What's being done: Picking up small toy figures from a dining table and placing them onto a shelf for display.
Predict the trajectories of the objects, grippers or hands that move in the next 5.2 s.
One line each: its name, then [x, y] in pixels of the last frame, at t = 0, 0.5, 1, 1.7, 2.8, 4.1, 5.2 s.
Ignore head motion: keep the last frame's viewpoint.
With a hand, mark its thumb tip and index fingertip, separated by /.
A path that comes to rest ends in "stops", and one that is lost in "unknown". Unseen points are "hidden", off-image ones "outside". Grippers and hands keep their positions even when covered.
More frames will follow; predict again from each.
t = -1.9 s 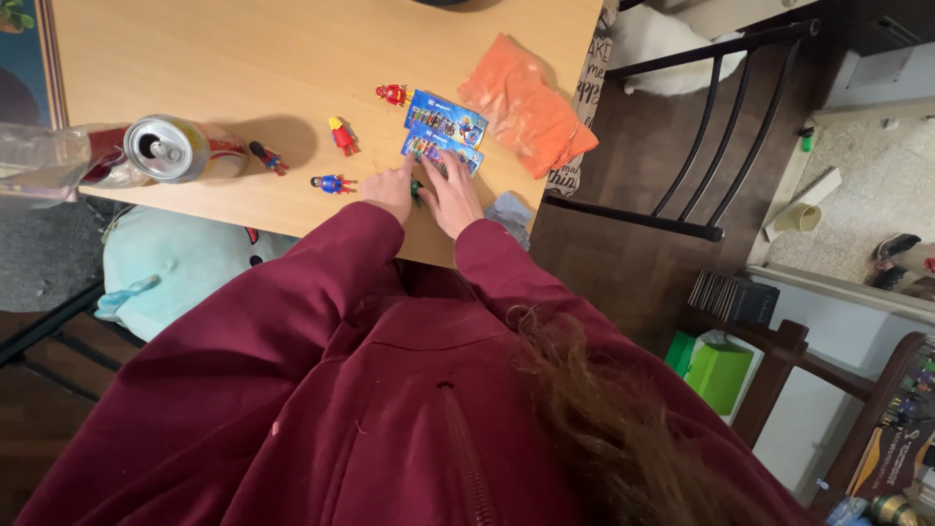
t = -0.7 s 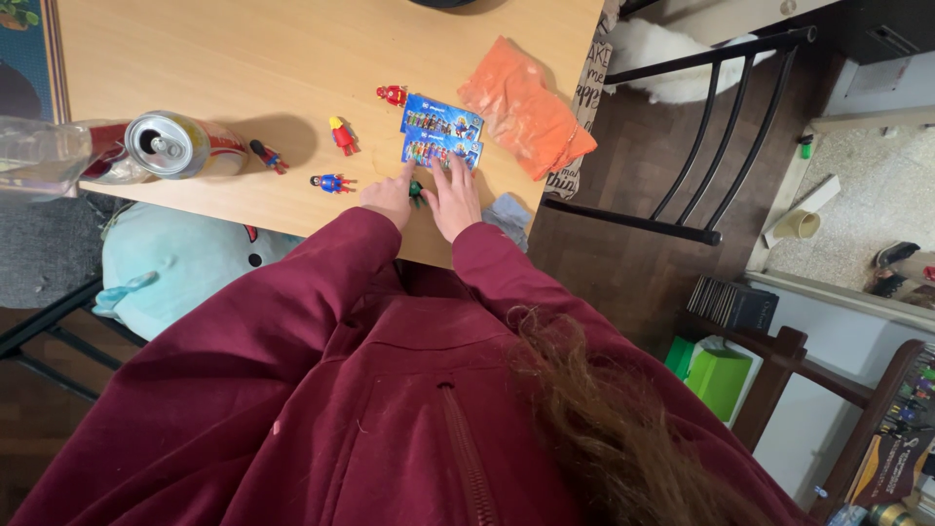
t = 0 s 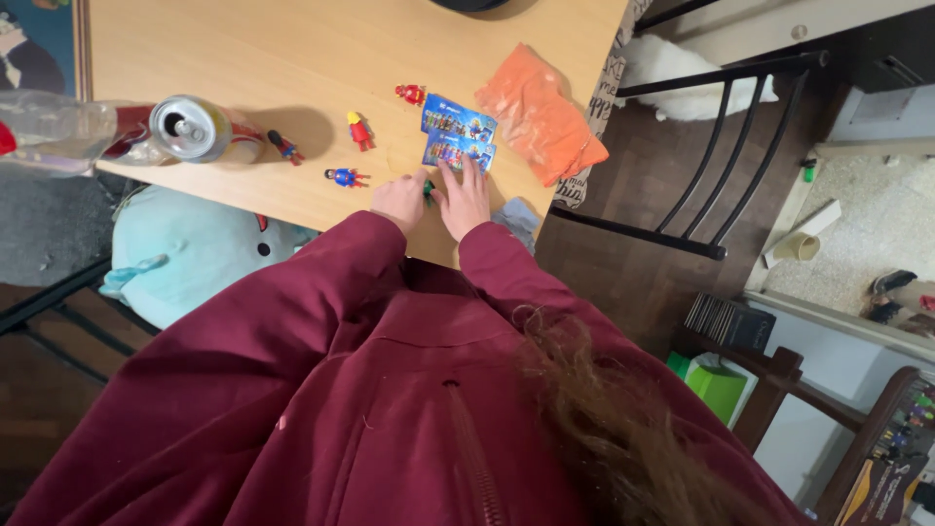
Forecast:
Wonder Woman toy figure: [285, 146] [285, 146] [288, 140] [289, 142] [467, 185] [451, 193] [469, 199]
blue Superman toy figure: [346, 177] [346, 177] [346, 177] [346, 177] [346, 177] [346, 179] [477, 215]
left hand: [416, 195]/[421, 164] [354, 202]/[345, 195] [299, 152]/[284, 152] [291, 141]/[283, 160] [411, 181]/[417, 160] [361, 188]/[329, 167] [443, 192]/[455, 155]
right hand: [434, 190]/[441, 159] [455, 198]/[456, 174] [422, 210]/[417, 211] [431, 188]/[418, 198] [469, 196]/[457, 160] [460, 170]/[440, 179] [464, 194]/[452, 180]

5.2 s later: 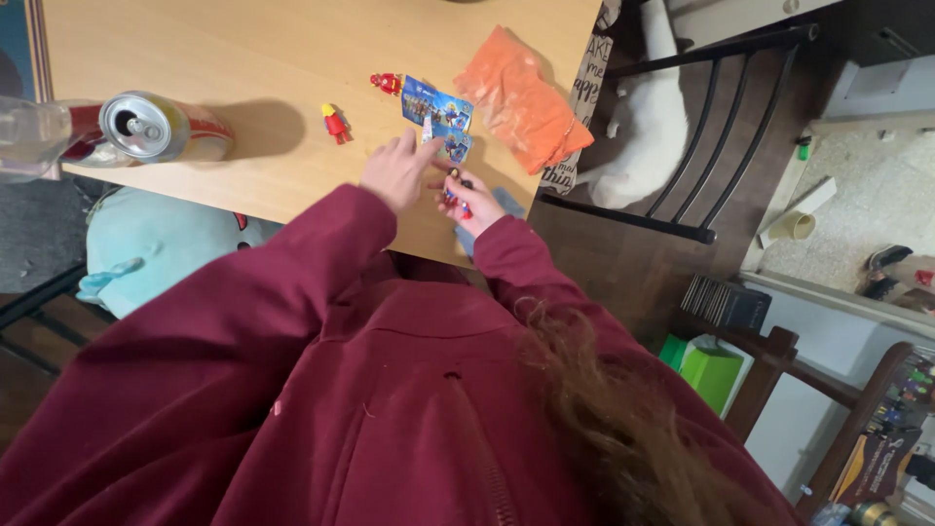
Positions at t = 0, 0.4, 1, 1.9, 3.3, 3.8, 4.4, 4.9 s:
Wonder Woman toy figure: [453, 184] [451, 174] [485, 177] [602, 247] [692, 421] [705, 503] outside outside
blue Superman toy figure: [462, 200] [461, 190] [504, 198] hidden [653, 421] [660, 487] outside outside
blonde Supergirl toy figure: [336, 124] [336, 124] [326, 109] [612, 297] [668, 448] [668, 512] outside outside
left hand: [426, 177]/[436, 139] [393, 174]/[404, 150] [335, 133]/[334, 104] [591, 321]/[627, 296] [688, 425]/[718, 410] [691, 492]/[694, 483] outside outside
right hand: [449, 178]/[436, 165] [446, 168]/[440, 147] [523, 158]/[467, 147] [639, 250]/[575, 205] [692, 442]/[682, 388] [680, 502]/[680, 466] outside/[760, 524] outside

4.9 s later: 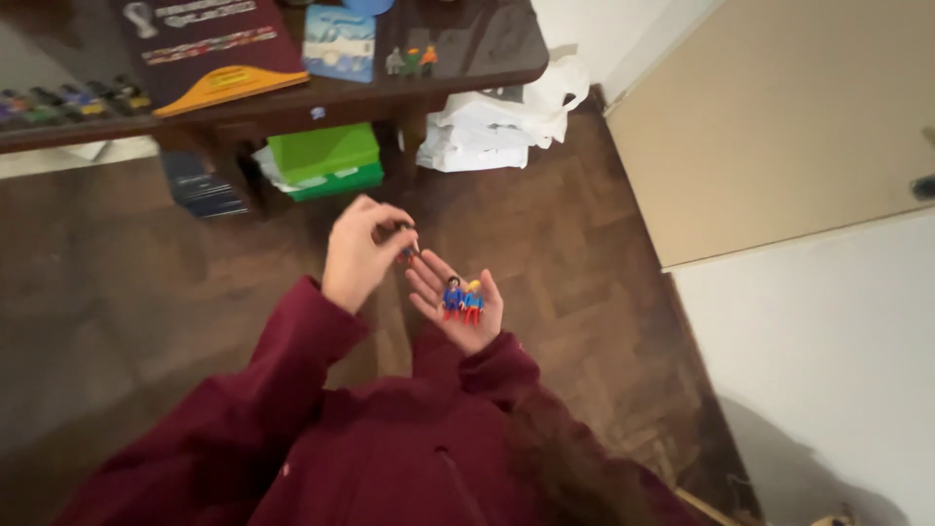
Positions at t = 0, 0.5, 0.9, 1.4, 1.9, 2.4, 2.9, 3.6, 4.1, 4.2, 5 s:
Wonder Woman toy figure: [406, 245] [490, 62] [466, 39] [454, 54] [457, 56] [464, 42] [473, 25] [473, 25] hidden hidden hidden
blue Superman toy figure: [453, 298] [567, 153] [573, 109] [559, 87] [558, 82] [557, 81] [537, 106] [539, 78] [469, 61] [467, 69] [464, 71]
blonde Supergirl toy figure: [472, 302] [585, 157] [589, 112] [576, 90] [575, 84] [573, 84] [550, 121] [552, 102] [522, 118] [513, 118] [495, 107]
left hand: [410, 232]/[407, 219] [472, 64]/[467, 57] [459, 53]/[452, 44] [450, 70]/[444, 60] [452, 75]/[446, 63] [466, 52]/[461, 30] [550, 100]/[545, 78] [535, 79]/[528, 70] [465, 59]/[463, 51] [465, 69]/[464, 60] [459, 79]/[460, 51]
right hand: [486, 263]/[424, 250] [602, 121]/[534, 120] [604, 80]/[541, 83] [590, 57]/[530, 62] [588, 53]/[528, 58] [586, 50]/[526, 59] [553, 99]/[530, 102] [553, 80]/[517, 81] [507, 109]/[495, 112] [497, 112]/[487, 114] [483, 103]/[479, 91]

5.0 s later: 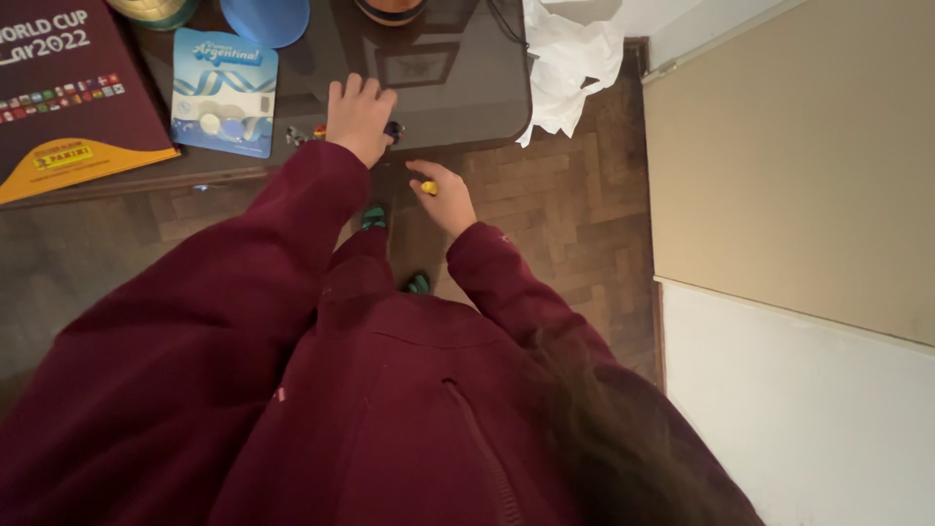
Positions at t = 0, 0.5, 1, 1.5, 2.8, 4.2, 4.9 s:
blonde Supergirl toy figure: [428, 188] [398, 178] [390, 178] [392, 179] [427, 159] [412, 131] [403, 141]
left hand: [387, 139]/[388, 103] [364, 141]/[369, 117] [359, 132]/[363, 127] [358, 130]/[363, 122] [420, 184]/[412, 168] [411, 228]/[411, 218] [355, 233]/[349, 223]
right hand: [412, 182]/[409, 163] [397, 170]/[387, 136] [392, 171]/[387, 135] [391, 174]/[388, 139] [418, 170]/[418, 160] [408, 141]/[406, 120] [371, 209]/[370, 199]

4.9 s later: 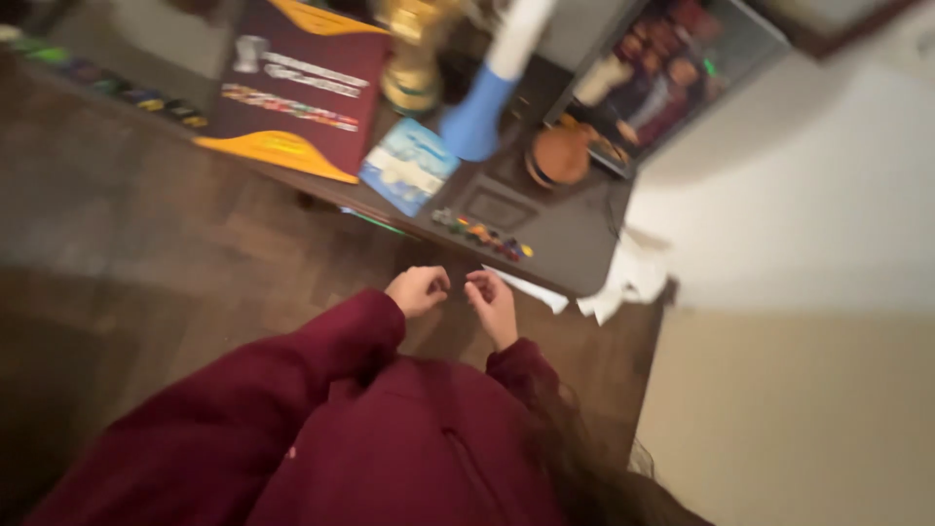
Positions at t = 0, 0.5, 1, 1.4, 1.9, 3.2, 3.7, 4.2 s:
left hand: [444, 296]/[444, 287] [308, 377]/[304, 371] outside outside outside outside outside outside
right hand: [468, 285]/[470, 278] [306, 346]/[298, 343] outside outside outside outside outside outside

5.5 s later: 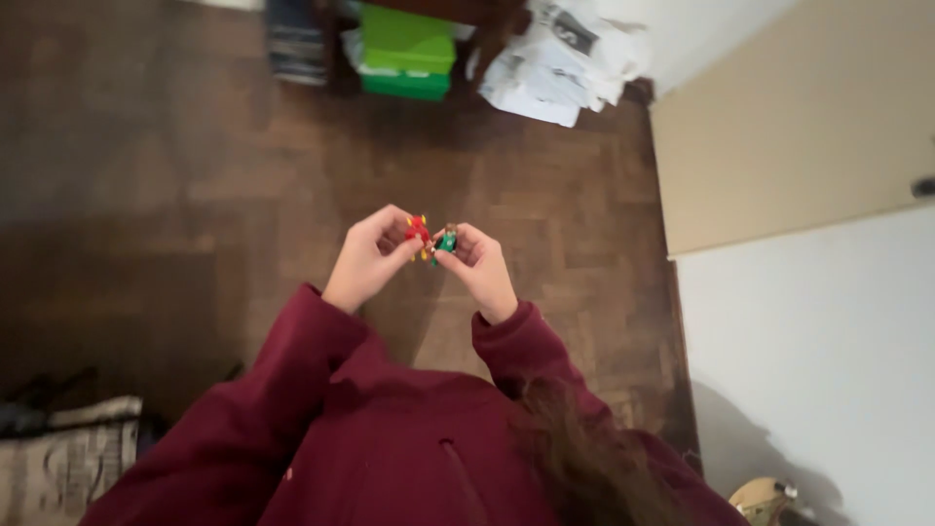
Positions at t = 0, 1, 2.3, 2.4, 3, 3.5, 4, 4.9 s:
red Flash toy figure: [418, 234] outside outside outside outside stops
Green Lantern toy figure: [446, 243] [620, 25] outside outside outside outside outside outside
left hand: [418, 241]/[415, 231] [618, 6]/outside outside outside outside outside outside outside
right hand: [439, 253]/[439, 237] [603, 36]/[606, 29] outside outside outside outside outside outside

